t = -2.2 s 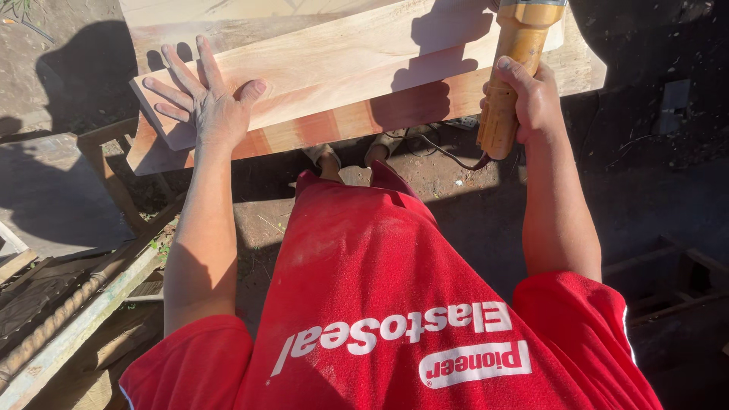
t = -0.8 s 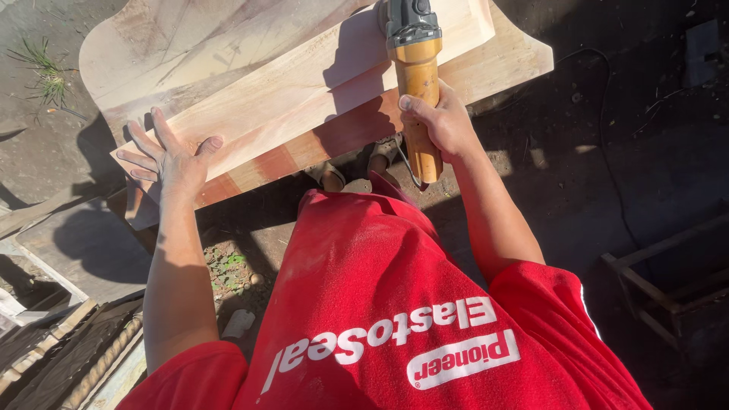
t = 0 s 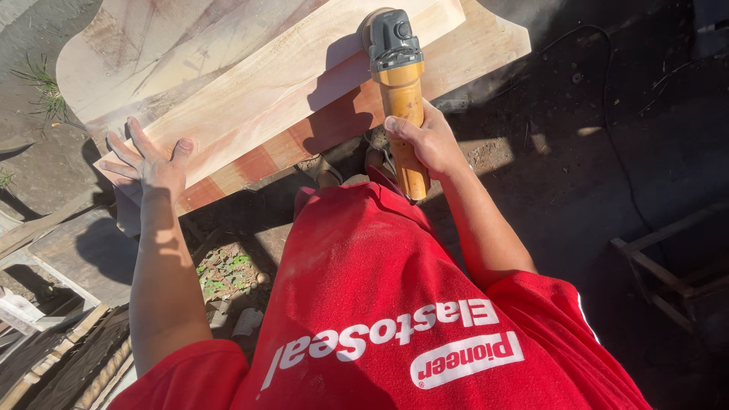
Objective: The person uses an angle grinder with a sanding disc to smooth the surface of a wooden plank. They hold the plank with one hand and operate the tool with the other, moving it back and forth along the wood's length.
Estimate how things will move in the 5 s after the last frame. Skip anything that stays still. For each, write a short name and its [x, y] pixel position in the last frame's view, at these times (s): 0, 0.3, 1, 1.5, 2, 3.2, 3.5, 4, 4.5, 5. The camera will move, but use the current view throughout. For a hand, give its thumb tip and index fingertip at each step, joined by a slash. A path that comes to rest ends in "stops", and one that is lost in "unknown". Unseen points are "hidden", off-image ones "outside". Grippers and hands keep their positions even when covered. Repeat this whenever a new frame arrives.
yellow angle grinder: [401, 97] [427, 79] [408, 79] [296, 139] [219, 172] [262, 184] [196, 193] [195, 196] [193, 197] [225, 187]
long pale wooden plank with angled ends: [285, 82] [280, 91] [267, 101] [297, 88] hidden [273, 126] [277, 118] [269, 127] [282, 117] [289, 113]
left hand: [194, 138]/[130, 118] [189, 139]/[131, 122] [196, 142]/[140, 124] [148, 156]/[133, 148] unknown
right hand: [386, 119]/[389, 107] [409, 103]/[414, 97] [391, 103]/[395, 102] [297, 167]/[303, 155] [234, 203]/[239, 181] [271, 231]/[274, 199] [214, 235]/[223, 205] [206, 236]/[216, 206] [202, 235]/[212, 204] [226, 226]/[238, 196]

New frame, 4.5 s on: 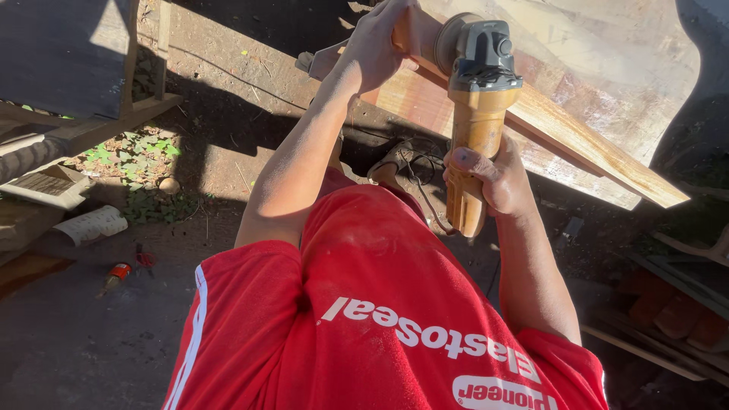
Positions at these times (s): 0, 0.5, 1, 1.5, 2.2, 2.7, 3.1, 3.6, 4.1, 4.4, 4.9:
yellow angle grinder: [480, 116] [508, 135] [506, 140] [611, 216] [636, 225] [568, 163] [551, 157] [508, 133] [614, 212] [580, 183] [588, 196]
long pale wooden plank with angled ends: [538, 116] [543, 119] [536, 115] [551, 125] [552, 120] [598, 133] [589, 125] [588, 142] [552, 122] [544, 115] [548, 113]
left hand: [408, 48]/[414, 3] [407, 58]/[405, 10] [403, 31]/[387, 14] [427, 34]/[411, 18] [438, 24]/[416, 13] [463, 44]/[462, 35] [436, 21]/[454, 28] [448, 32]/[464, 50] [452, 42]/[439, 24] [444, 34]/[430, 21] [448, 35]/[433, 18]
right hand: [459, 154]/[459, 130] [481, 165]/[481, 144] [486, 165]/[483, 153] [597, 220]/[590, 215] [628, 230]/[615, 221] [546, 178]/[542, 172] [532, 176]/[530, 167] [493, 163]/[493, 151] [604, 211]/[593, 206] [565, 198]/[560, 187] [571, 206]/[565, 196]

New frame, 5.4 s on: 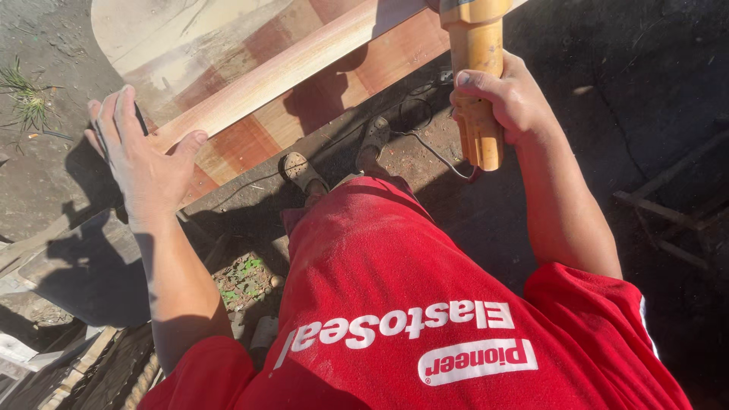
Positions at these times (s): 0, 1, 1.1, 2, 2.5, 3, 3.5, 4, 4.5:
yellow angle grinder: [476, 51] [518, 39] [541, 20] [471, 52] [542, 9] [395, 83] [330, 99] [411, 58] [472, 36]
long pale wooden plank with angled ends: [336, 40] [358, 30] [363, 26] [328, 55] [324, 51] [318, 50] [333, 34] [342, 25] [351, 33]
left hand: [205, 136]/[135, 88] [263, 116]/[228, 91] [263, 114]/[226, 92] [263, 115]/[231, 90] [265, 111]/[231, 83] [246, 113]/[210, 76] [206, 124]/[181, 103] [217, 122]/[186, 101] [214, 135]/[179, 111]
right hand: [463, 79]/[462, 68] [510, 73]/[507, 58] [530, 53]/[524, 40] [462, 81]/[463, 66] [525, 23]/[521, 21] [392, 112]/[396, 96] [329, 133]/[333, 116] [400, 89]/[405, 78] [454, 61]/[448, 55]

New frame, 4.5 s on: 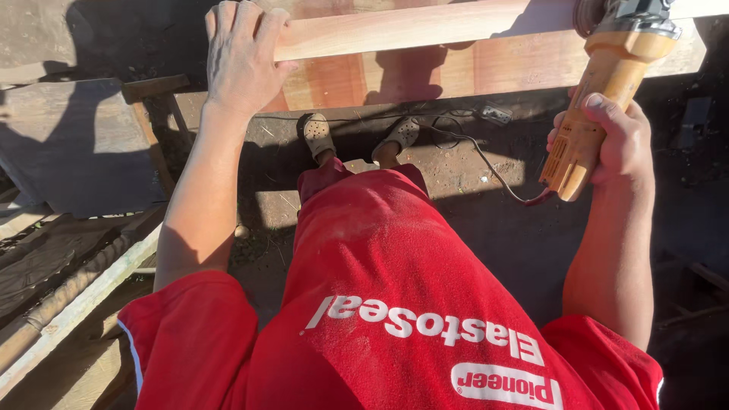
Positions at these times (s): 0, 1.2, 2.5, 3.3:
yellow angle grinder: [609, 80] [443, 100] [602, 235] [567, 53]
long pale wooden plank with angled ends: [478, 20] [430, 33] [198, 85] [217, 74]
left hand: [283, 67]/[262, 26] [288, 62]/[246, 29] [167, 35]/[166, 35] [194, 57]/[241, 81]
right hand: [581, 97]/[568, 87] [428, 143]/[432, 129] [593, 253]/[575, 218] [536, 87]/[606, 53]

